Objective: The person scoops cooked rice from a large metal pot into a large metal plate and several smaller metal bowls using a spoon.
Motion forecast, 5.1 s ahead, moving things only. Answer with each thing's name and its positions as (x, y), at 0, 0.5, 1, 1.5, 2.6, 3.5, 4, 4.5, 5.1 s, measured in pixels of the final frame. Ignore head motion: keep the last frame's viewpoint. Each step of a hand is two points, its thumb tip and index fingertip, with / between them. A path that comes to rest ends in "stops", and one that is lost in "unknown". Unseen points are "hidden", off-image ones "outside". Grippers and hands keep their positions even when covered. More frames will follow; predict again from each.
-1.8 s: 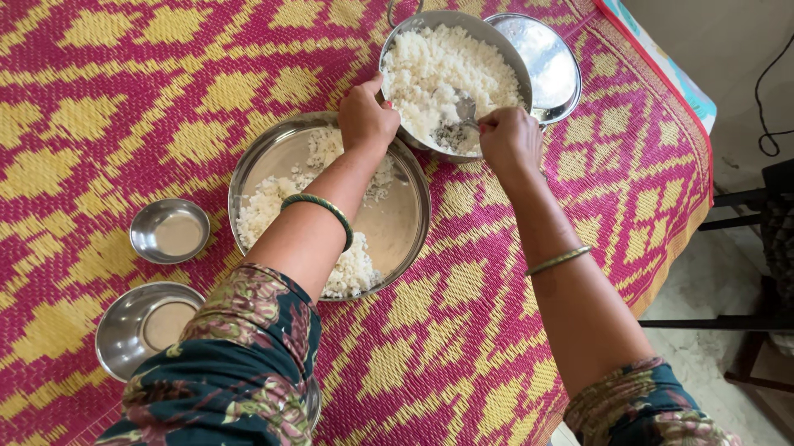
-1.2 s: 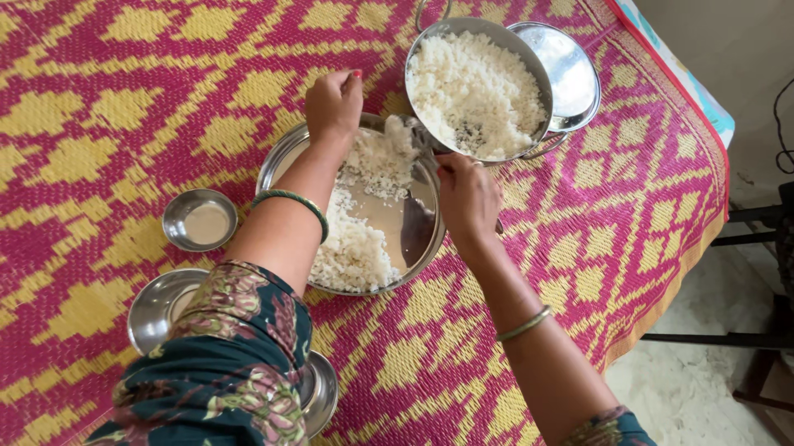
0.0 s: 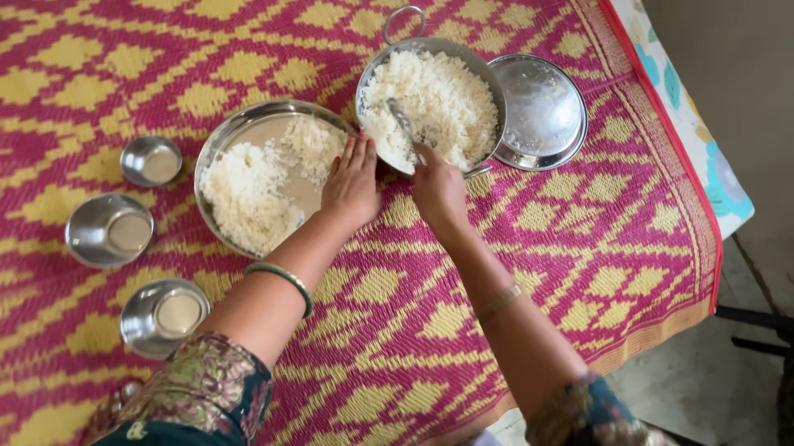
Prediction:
metal serving spoon: (409, 136) (407, 137) (426, 129) (444, 126) (475, 104) (463, 115) (472, 109) (463, 127) (410, 147)
left hand: (373, 176)/(366, 129) (373, 178)/(376, 140) (399, 174)/(391, 156) (410, 145)/(410, 154) (445, 134)/(417, 94) (425, 144)/(396, 92) (431, 148)/(395, 92) (434, 148)/(396, 95) (327, 155)/(316, 122)
right hand: (420, 169)/(418, 145) (408, 145)/(412, 163) (442, 158)/(427, 136) (473, 153)/(453, 132) (505, 115)/(489, 119) (499, 111)/(480, 108) (509, 128)/(483, 122) (482, 144)/(471, 132) (442, 175)/(426, 159)

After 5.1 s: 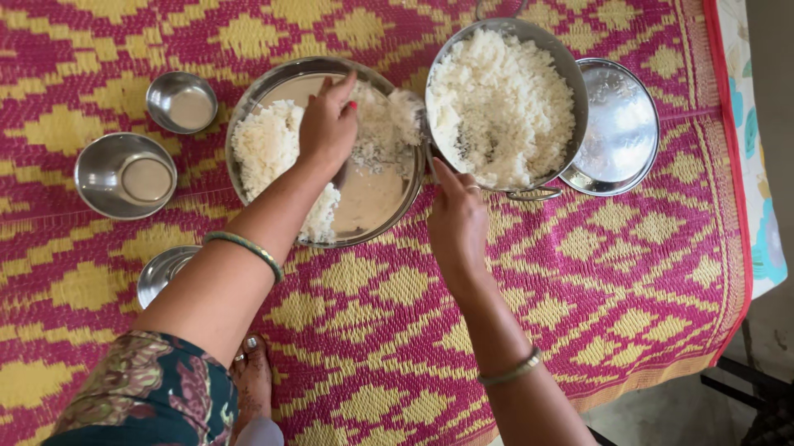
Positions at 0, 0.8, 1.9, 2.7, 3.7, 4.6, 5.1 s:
metal serving spoon: (426, 140) (488, 145) (418, 149) (463, 135) (475, 164) (415, 140) (464, 133)
left hand: (346, 105)/(352, 67) (444, 147)/(437, 95) (347, 119)/(355, 69) (444, 153)/(434, 85) (442, 154)/(434, 84) (328, 118)/(331, 71) (456, 158)/(434, 89)
right hand: (441, 185)/(436, 160) (507, 174)/(495, 162) (435, 181)/(428, 157) (492, 167)/(480, 150) (484, 189)/(482, 170) (436, 193)/(424, 163) (487, 156)/(479, 138)

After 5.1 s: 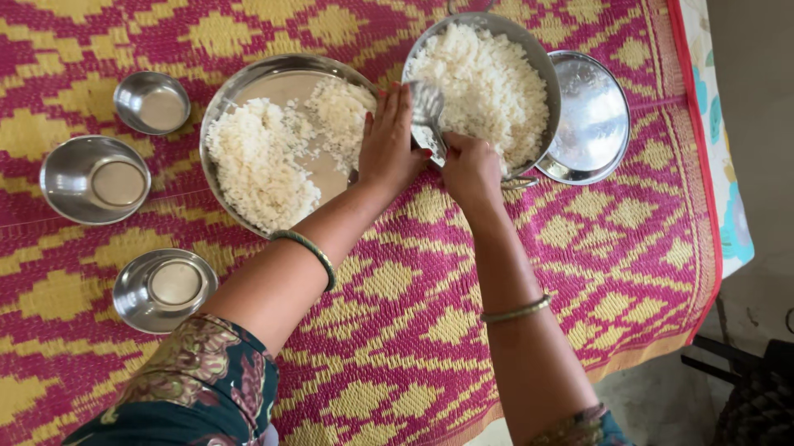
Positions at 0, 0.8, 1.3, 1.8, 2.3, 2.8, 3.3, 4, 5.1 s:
metal serving spoon: (435, 128) (435, 147) (449, 154) (398, 141) (446, 126) (456, 133) (440, 147) (395, 148) (489, 119)
left hand: (430, 153)/(403, 85) (412, 151)/(403, 82) (408, 147)/(389, 67) (321, 133)/(310, 68) (426, 135)/(403, 78) (425, 154)/(407, 83) (417, 149)/(405, 69) (329, 93)/(310, 47) (408, 138)/(399, 81)
right hand: (459, 148)/(450, 131) (448, 169)/(442, 153) (456, 182)/(455, 158) (424, 188)/(409, 162) (462, 153)/(458, 131) (482, 178)/(468, 160) (450, 167)/(446, 147) (419, 196)/(409, 165) (508, 164)/(498, 139)

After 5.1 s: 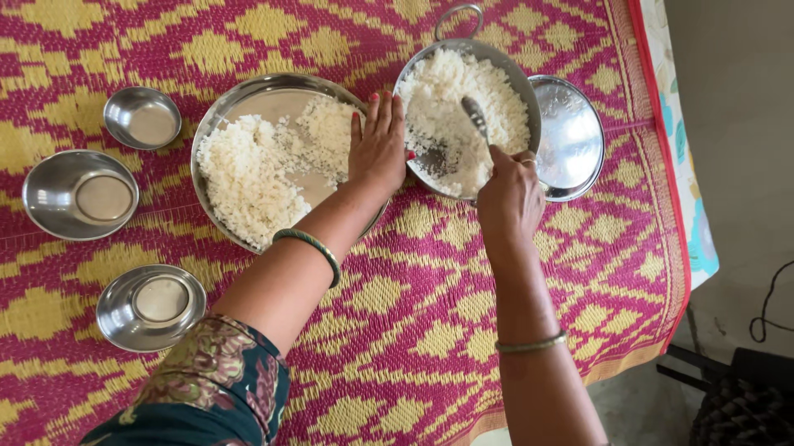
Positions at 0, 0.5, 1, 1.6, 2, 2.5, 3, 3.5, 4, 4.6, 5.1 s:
metal serving spoon: (481, 129) (465, 115) (463, 116) (437, 133) (422, 126) (431, 163) (412, 153) (414, 142) (420, 126) (440, 150) (437, 177)
left hand: (402, 147)/(394, 93) (395, 152)/(395, 100) (402, 148)/(394, 93) (404, 158)/(399, 44) (379, 156)/(412, 44) (370, 152)/(405, 47) stops
right hand: (500, 172)/(490, 149) (488, 137)/(473, 129) (479, 140)/(472, 134) (448, 147)/(438, 144) (434, 148)/(427, 135) (436, 180)/(436, 174) (424, 169)/(421, 172) (425, 158)/(422, 150) (429, 145)/(422, 136) (450, 175)/(445, 167) (465, 188)/(456, 183)

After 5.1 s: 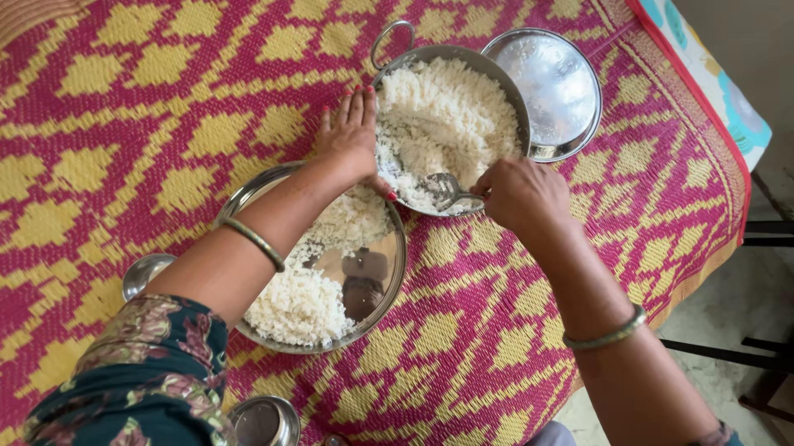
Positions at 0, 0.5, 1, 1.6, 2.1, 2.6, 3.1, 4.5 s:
metal serving spoon: (460, 195) (438, 171) (452, 168) (429, 178) (437, 182) (460, 187) (412, 148) (431, 169)
right hand: (493, 192)/(481, 190) (478, 179)/(456, 166) (489, 180)/(467, 178) (456, 184)/(442, 181) (475, 186)/(471, 199) (491, 187)/(482, 187) (439, 160)/(434, 155) (451, 180)/(448, 175)

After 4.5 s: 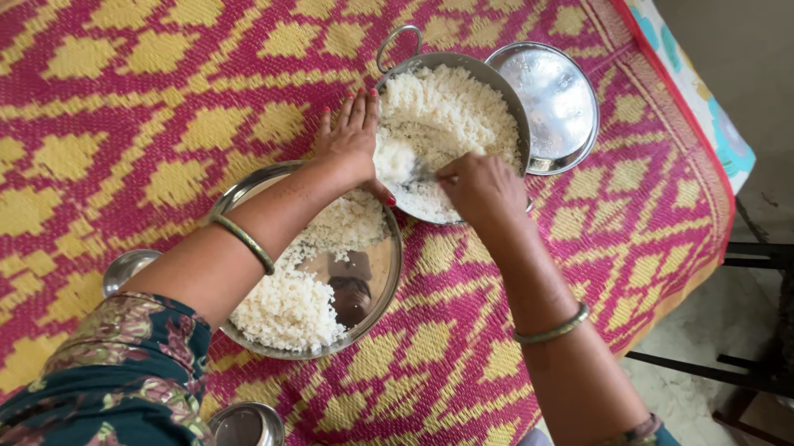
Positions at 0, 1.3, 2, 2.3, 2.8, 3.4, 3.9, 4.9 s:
metal serving spoon: (429, 175) (462, 187) (431, 177) (438, 186) (388, 229) (459, 174) (417, 178) (384, 228)
left hand: (390, 205)/(370, 88) (397, 208)/(373, 91) (376, 172)/(354, 113) (341, 154)/(325, 128) (327, 206)/(316, 183) (375, 235)/(373, 165) (379, 233)/(381, 169) (320, 212)/(312, 171)
right hand: (448, 187)/(446, 181) (491, 197)/(473, 196) (443, 191)/(439, 176) (452, 209)/(449, 189) (422, 264)/(410, 248) (476, 197)/(467, 187) (434, 190)/(422, 180) (412, 258)/(402, 241)

